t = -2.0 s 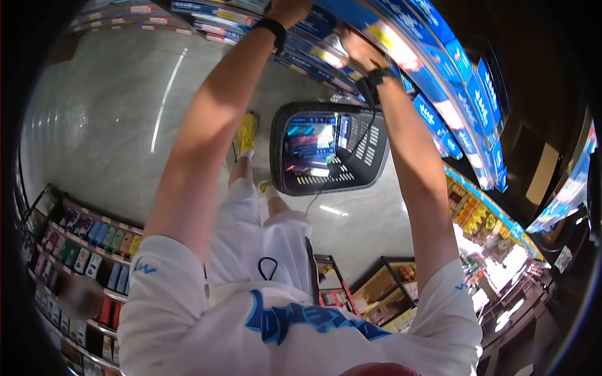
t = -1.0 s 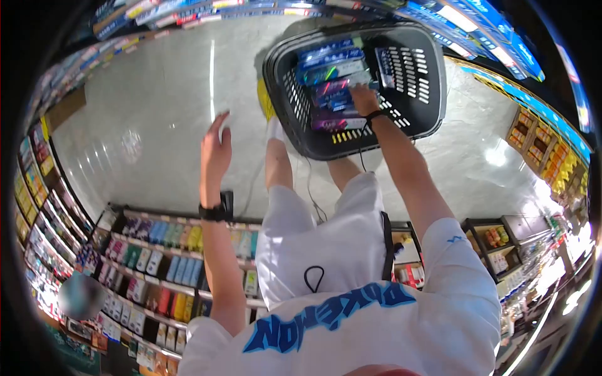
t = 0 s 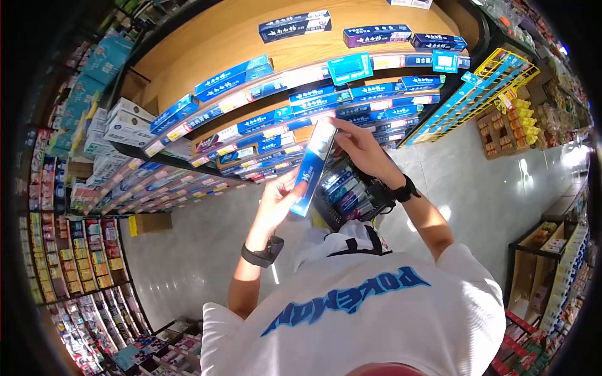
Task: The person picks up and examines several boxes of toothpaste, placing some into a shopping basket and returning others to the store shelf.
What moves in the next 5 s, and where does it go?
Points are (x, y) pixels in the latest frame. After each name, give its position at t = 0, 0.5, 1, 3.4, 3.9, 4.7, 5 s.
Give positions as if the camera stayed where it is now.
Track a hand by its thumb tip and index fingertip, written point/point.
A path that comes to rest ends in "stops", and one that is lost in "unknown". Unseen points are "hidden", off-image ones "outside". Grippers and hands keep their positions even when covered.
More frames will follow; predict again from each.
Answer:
blue and silver toothpaste box: (314, 166) (319, 212) (311, 206) (279, 131) hidden hidden hidden
left hand: (305, 186)/(307, 166) (302, 209)/(307, 221) (288, 216)/(286, 208) (260, 128)/(260, 126) (270, 152)/(262, 146) (302, 212)/(301, 206) (305, 208)/(303, 202)
right hand: (339, 140)/(327, 121) (348, 193)/(338, 183) (340, 198)/(329, 182) (286, 116)/(285, 113) (305, 150)/(302, 149) (343, 183)/(351, 174) (347, 184)/(353, 184)

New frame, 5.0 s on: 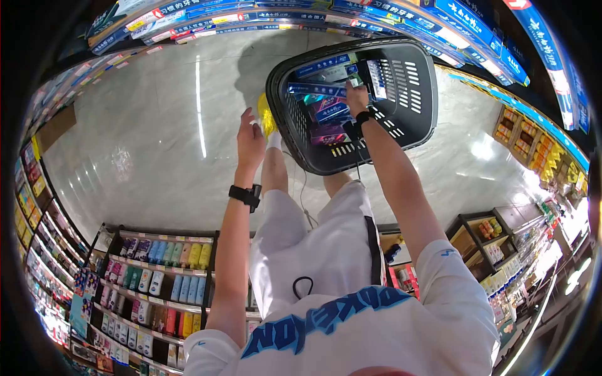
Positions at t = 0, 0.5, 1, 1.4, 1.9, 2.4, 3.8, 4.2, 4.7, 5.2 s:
blue toothpaste box with green end: (320, 90) (345, 105) (335, 106) (385, 282) (515, 332) outside outside hidden hidden hidden
left hand: (254, 126)/(253, 109) (278, 100)/(278, 90) (264, 115)/(273, 113) (377, 276)/(388, 237) (518, 335)/(523, 329) outside outside unknown
right hand: (342, 83)/(351, 86) (393, 104)/(397, 93) (404, 100)/(406, 85) (485, 284)/(494, 257) (516, 354)/(523, 327) (513, 367)/(512, 365) outside/(453, 372) unknown

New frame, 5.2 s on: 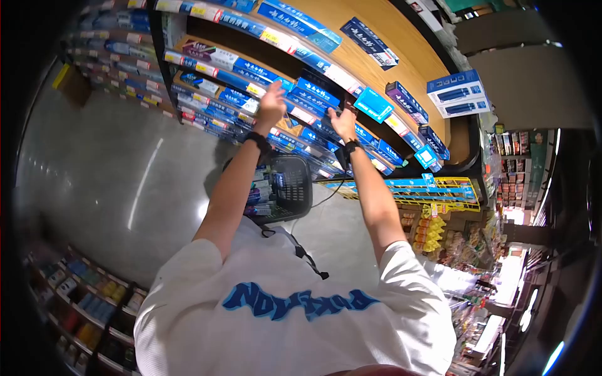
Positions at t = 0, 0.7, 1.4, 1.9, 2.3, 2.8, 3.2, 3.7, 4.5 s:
teal and white toothpaste box: hidden (250, 182) (254, 185) (260, 201) (303, 211) (314, 215) (348, 209) (372, 197) (337, 215)
left hand: (278, 99)/(279, 82) (231, 209)/(232, 205) (228, 204)/(230, 200) (231, 206)/(228, 196) (275, 214)/(271, 187) (286, 207)/(285, 190) (319, 195)/(317, 170) (338, 177)/(335, 156) (308, 199)/(301, 193)
right hand: (332, 112)/(346, 100) (255, 195)/(257, 189) (261, 190)/(261, 186) (268, 204)/(268, 204) (346, 197)/(319, 199) (354, 214)/(336, 210) (382, 209)/(363, 203) (409, 202)/(384, 191) (367, 212)/(353, 220)

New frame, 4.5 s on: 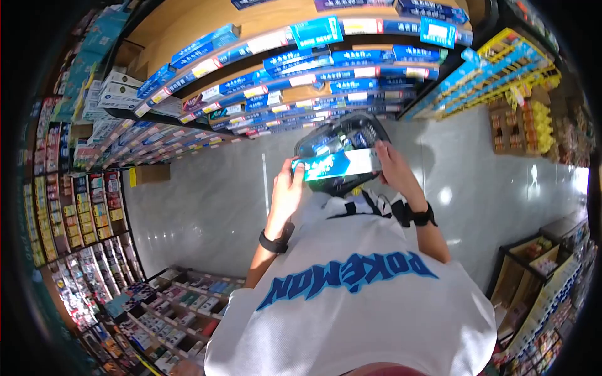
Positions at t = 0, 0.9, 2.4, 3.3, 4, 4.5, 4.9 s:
teal and white toothpaste box: (336, 165) (302, 237) (210, 161) (222, 115) stops
left hand: (300, 164)/(300, 160) (264, 232)/(274, 220) (192, 172)/(193, 163) (216, 127)/(212, 114) (235, 179)/(241, 175) (318, 182)/(322, 182) (326, 192)/(328, 191)
right hand: (379, 143)/(375, 158) (338, 231)/(336, 232) (220, 157)/(223, 152) (226, 111)/(231, 109) (306, 218)/(302, 218) (351, 176)/(351, 169) (347, 176)/(350, 173)

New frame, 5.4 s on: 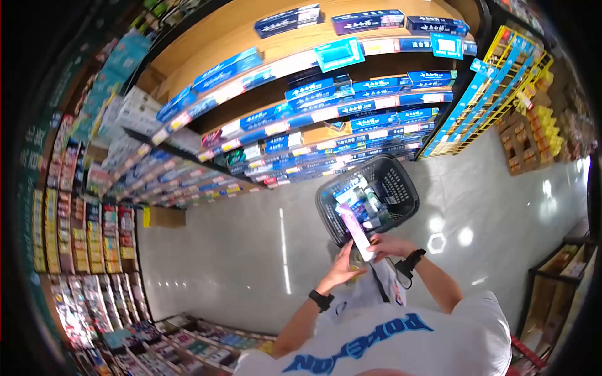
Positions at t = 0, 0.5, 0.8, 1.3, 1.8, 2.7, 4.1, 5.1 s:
purple and white toothpaste box: (356, 232) (333, 279) (304, 269) (283, 220) (258, 182) (222, 131) stops
left hand: (364, 267)/(356, 240) (308, 303)/(310, 284) (263, 285)/(277, 268) (272, 258)/(236, 229) (234, 174)/(248, 167) (208, 126)/(203, 120) (335, 200)/(335, 198) (324, 204)/(325, 194)
right hand: (368, 250)/(366, 245) (359, 281)/(360, 266) (341, 270)/(344, 238) (304, 199)/(309, 170) (253, 170)/(257, 157) (235, 111)/(236, 107) (378, 209)/(378, 206) (365, 203)/(366, 192)

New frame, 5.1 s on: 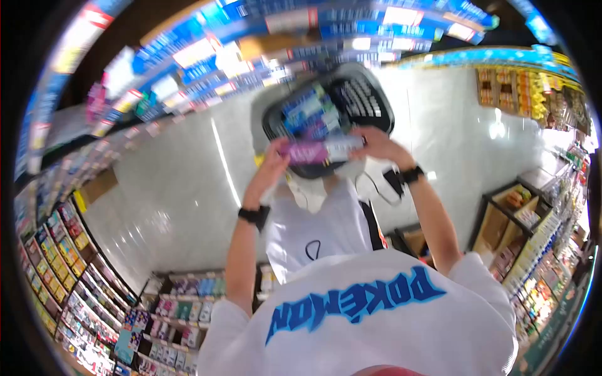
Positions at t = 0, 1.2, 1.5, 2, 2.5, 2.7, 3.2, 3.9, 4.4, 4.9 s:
second purple and white toothpaste box: (322, 150) (126, 78) (119, 82) (108, 83) stops
blue and white toothpaste box: hidden hidden hidden hidden (330, 141) (328, 143) (327, 140) (315, 202) (256, 166) (191, 78)
left hand: (289, 157)/(287, 140) (95, 84)/(90, 77) (94, 96)/(85, 88) (246, 175)/(242, 159) (311, 142)/(310, 142) (315, 137)/(313, 138) (299, 159)/(293, 146) (265, 238)/(250, 219) (223, 216)/(205, 191) (186, 98)/(169, 90)
right hand: (350, 155)/(348, 136) (112, 62)/(105, 59) (125, 79)/(112, 66) (372, 147)/(368, 140) (342, 133)/(343, 128) (333, 130)/(337, 119) (355, 137)/(357, 129) (378, 190)/(366, 173) (311, 154)/(302, 141) (223, 72)/(224, 63)

